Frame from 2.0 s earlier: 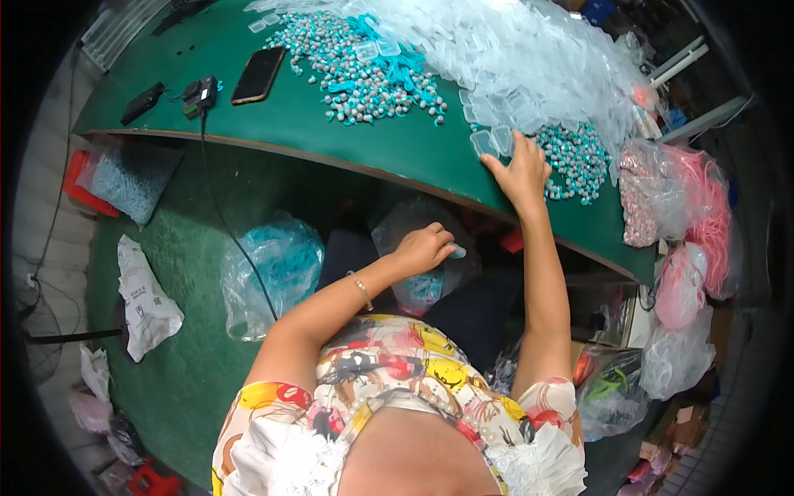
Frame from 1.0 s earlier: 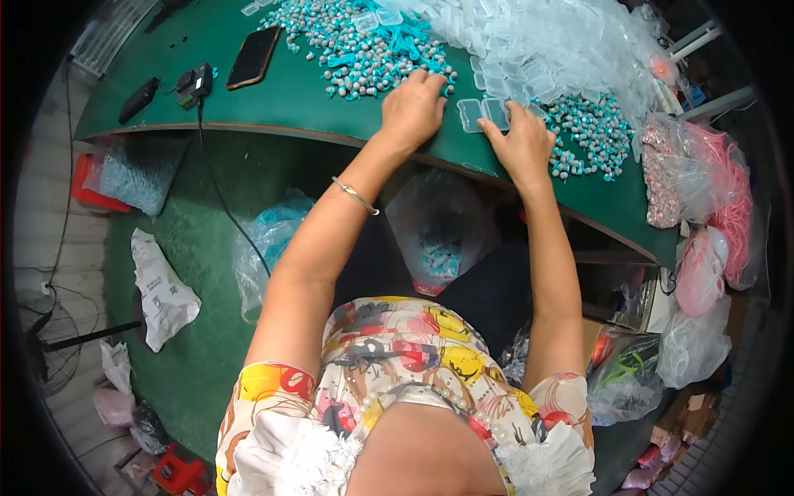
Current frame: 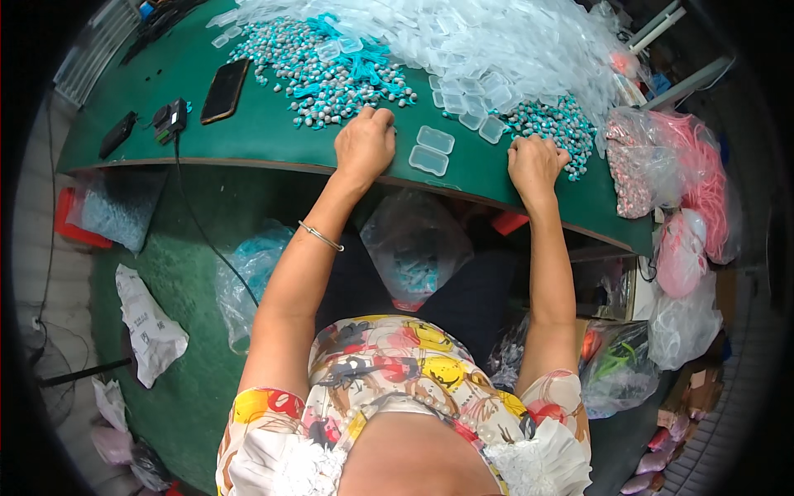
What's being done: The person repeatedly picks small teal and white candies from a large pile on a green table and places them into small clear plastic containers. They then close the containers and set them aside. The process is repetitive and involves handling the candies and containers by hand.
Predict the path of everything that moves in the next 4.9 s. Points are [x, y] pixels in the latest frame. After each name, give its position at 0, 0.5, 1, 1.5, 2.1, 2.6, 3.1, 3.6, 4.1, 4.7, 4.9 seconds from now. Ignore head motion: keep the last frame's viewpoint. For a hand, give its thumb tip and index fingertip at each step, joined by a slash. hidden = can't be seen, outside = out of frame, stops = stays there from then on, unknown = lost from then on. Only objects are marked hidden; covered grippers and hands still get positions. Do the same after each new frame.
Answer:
small clear plastic container: [432, 150] [435, 149] [432, 144] [433, 149] [431, 148] [430, 149] [433, 148] [432, 152] [432, 155] [460, 216] hidden
small clear plastic container: hidden hidden hidden hidden hidden hidden hidden hidden [487, 126] [474, 116] [479, 118]
teal cord bundle: hidden hidden hidden hidden [438, 127] [425, 151] [432, 152] [429, 157] hidden hidden hidden
left hand: [391, 128]/[388, 122] [418, 155]/[418, 147] [420, 161]/[417, 146] [423, 170]/[421, 143] [422, 172]/[419, 145] [423, 170]/[419, 141] [423, 171]/[419, 145] [423, 173]/[418, 142] [425, 161]/[420, 144] [452, 220]/[439, 211] [451, 228]/[446, 216]
right hand: [513, 150]/[517, 150] [439, 162]/[439, 158] [437, 150]/[435, 145] [407, 90]/[405, 87] [451, 136]/[451, 129] [442, 149]/[439, 146] [444, 140]/[443, 125] [443, 147]/[444, 131] [435, 167]/[438, 146] [477, 113]/[475, 98] [491, 102]/[487, 91]

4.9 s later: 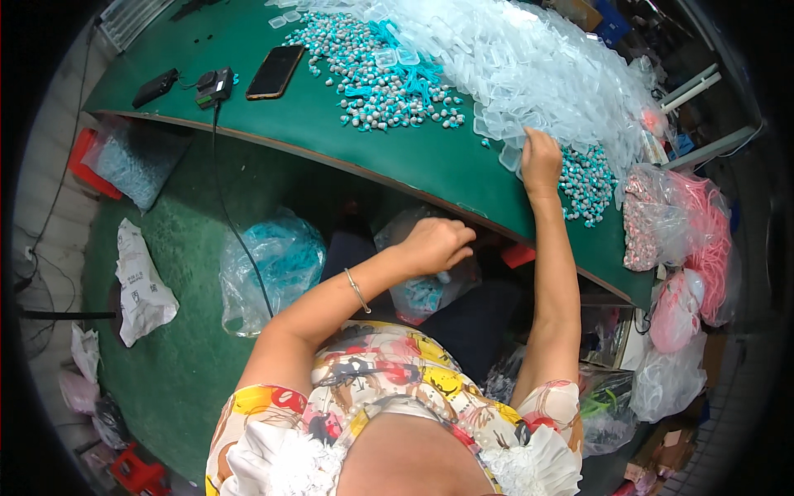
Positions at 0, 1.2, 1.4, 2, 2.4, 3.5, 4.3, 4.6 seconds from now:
small clear plastic container: [512, 153] [477, 189] [477, 189] [479, 186] [475, 186] [461, 175] stops
teal cord bundle: hidden hidden hidden hidden hidden [425, 85] [467, 119] [465, 166]
left hand: [469, 252]/[466, 239] [445, 145]/[440, 141] [446, 151]/[442, 144] [470, 201]/[471, 195] [468, 207]/[473, 182] [454, 198]/[454, 168] stops
right hand: [526, 140]/[525, 128] [531, 157]/[532, 152] [526, 152]/[527, 145] [489, 204]/[491, 200] [480, 205]/[481, 198] [426, 81]/[430, 80] [470, 123]/[466, 113] [470, 176]/[471, 162]

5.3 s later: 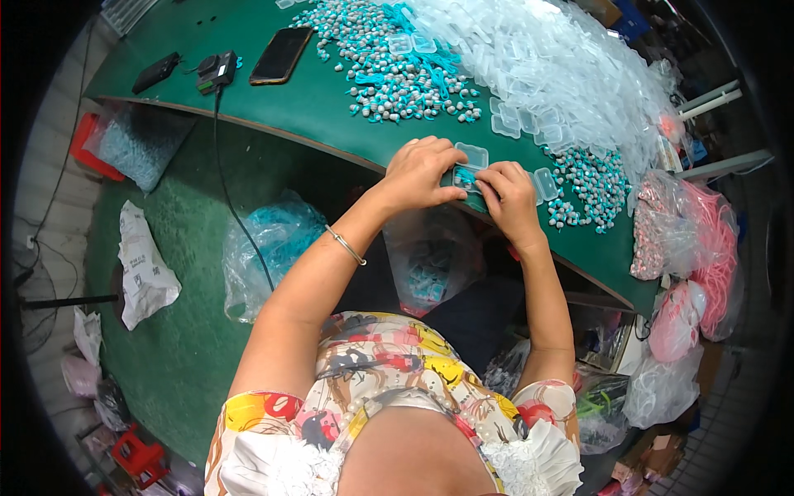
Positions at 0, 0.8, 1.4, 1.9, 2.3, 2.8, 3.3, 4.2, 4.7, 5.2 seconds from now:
small clear plastic container: [469, 167] [472, 178] [482, 243] hidden hidden hidden hidden hidden hidden hidden
small clear plastic container: [541, 186] [541, 186] [535, 188] [497, 177] [490, 178] [493, 179] [488, 168] [477, 182] [487, 173] [484, 173]
teal cord bundle: hidden hidden hidden hidden hidden hidden hidden [438, 80] [487, 107] [486, 175]
left hand: [462, 196]/[462, 162] [465, 185]/[466, 165] [478, 247]/[467, 237] [460, 129]/[460, 122] [459, 119]/[458, 114] [478, 180]/[479, 173] [476, 188]/[472, 178] [476, 197]/[473, 170] stops
right hand: [481, 183]/[482, 175] [475, 190]/[480, 170] [525, 187]/[534, 179] [487, 198]/[495, 185] [545, 179]/[550, 170] [534, 180]/[538, 175] [494, 189]/[498, 185] [441, 91]/[447, 80] [491, 122]/[491, 111] [505, 182]/[497, 171]

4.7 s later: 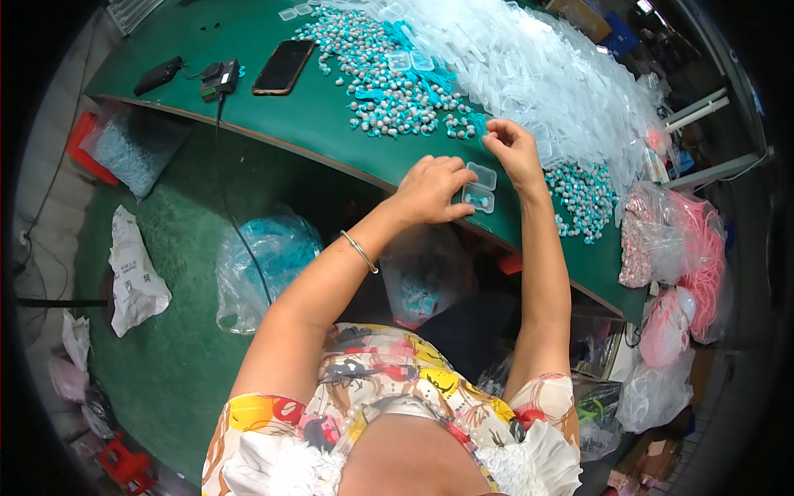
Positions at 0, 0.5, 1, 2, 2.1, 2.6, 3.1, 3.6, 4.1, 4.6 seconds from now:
small clear plastic container: [479, 187] [476, 187] [476, 188] [478, 188] [478, 189] [478, 192] [478, 197] [481, 195] [480, 197] [470, 201]
teal cord bundle: [479, 124] [478, 189] [475, 195] [477, 192] [477, 194] [476, 198] hidden hidden hidden hidden
left hand: [468, 211]/[472, 182] [465, 211]/[468, 183] [466, 211]/[470, 181] [468, 210]/[480, 173] [468, 210]/[478, 179] [470, 210]/[479, 171] [470, 205]/[475, 184] [469, 206]/[475, 182] [474, 205]/[475, 186] [466, 199]/[460, 195]
right hand: [483, 138]/[483, 127] [496, 196]/[489, 185] [494, 192]/[488, 184] [488, 177]/[489, 165] [486, 180]/[490, 167] [487, 183]/[499, 177] [492, 215]/[490, 191] [493, 218]/[503, 204] [485, 213]/[494, 193] [478, 191]/[475, 190]

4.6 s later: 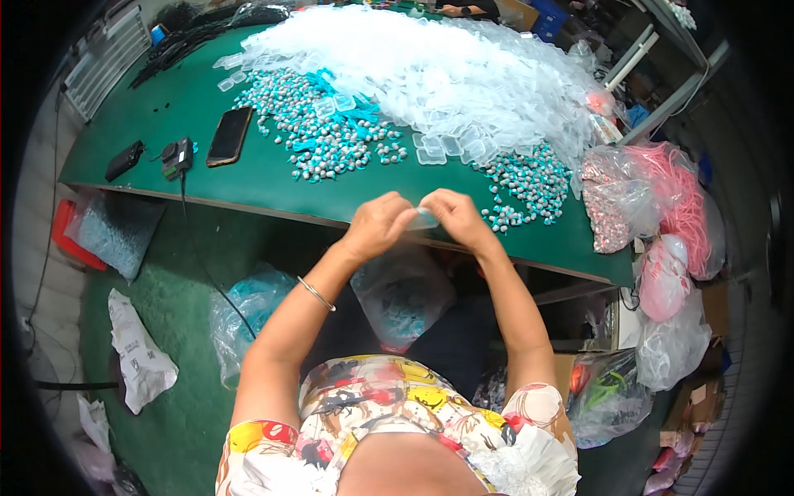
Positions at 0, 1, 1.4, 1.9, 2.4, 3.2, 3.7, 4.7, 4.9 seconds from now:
small clear plastic container: hidden hidden [476, 151] [430, 198] [430, 198] [404, 186] stops
left hand: [414, 217]/[408, 214] [389, 167]/[391, 154] [387, 165]/[386, 163] [392, 180]/[394, 177] [398, 179]/[399, 174] [400, 198]/[400, 192] [406, 209]/[404, 187] [408, 208]/[401, 175] [407, 208]/[401, 176]
right hand: [425, 206]/[423, 207] [443, 162]/[434, 150] [488, 151]/[481, 135] [455, 191]/[455, 174] [499, 192]/[501, 188] [416, 196]/[416, 193] [417, 190]/[417, 188] [431, 192]/[426, 184] [427, 192]/[421, 186]

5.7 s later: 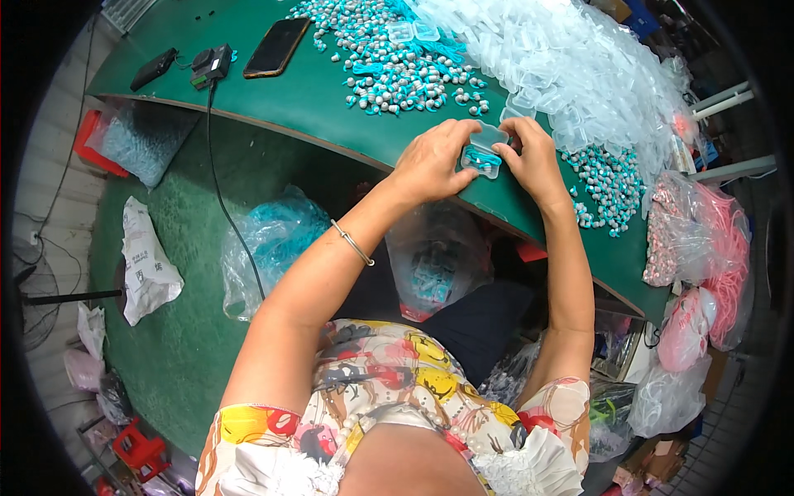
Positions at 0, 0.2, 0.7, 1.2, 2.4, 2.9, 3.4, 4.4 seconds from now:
small clear plastic container: [484, 151] [484, 154] [488, 168] [471, 266] hidden hidden hidden hidden
small clear plastic container: [516, 110] [516, 110] [516, 110] [507, 142] [503, 160] [496, 155] [466, 146] [467, 148]
teal cord bundle: hidden hidden hidden hidden hidden hidden [456, 54] [480, 144]
left hand: [472, 171]/[479, 133] [476, 169]/[484, 128] [477, 165]/[467, 159] [483, 250]/[476, 238] [491, 159]/[494, 149] [488, 178]/[490, 151] [458, 169]/[459, 142] [456, 171]/[459, 142]
right hand: [497, 144]/[503, 129] [502, 154]/[508, 141] [483, 172]/[484, 165] [507, 165]/[508, 161] [509, 172]/[512, 163] [500, 169]/[501, 164] [463, 67]/[462, 56] [487, 150]/[483, 139]

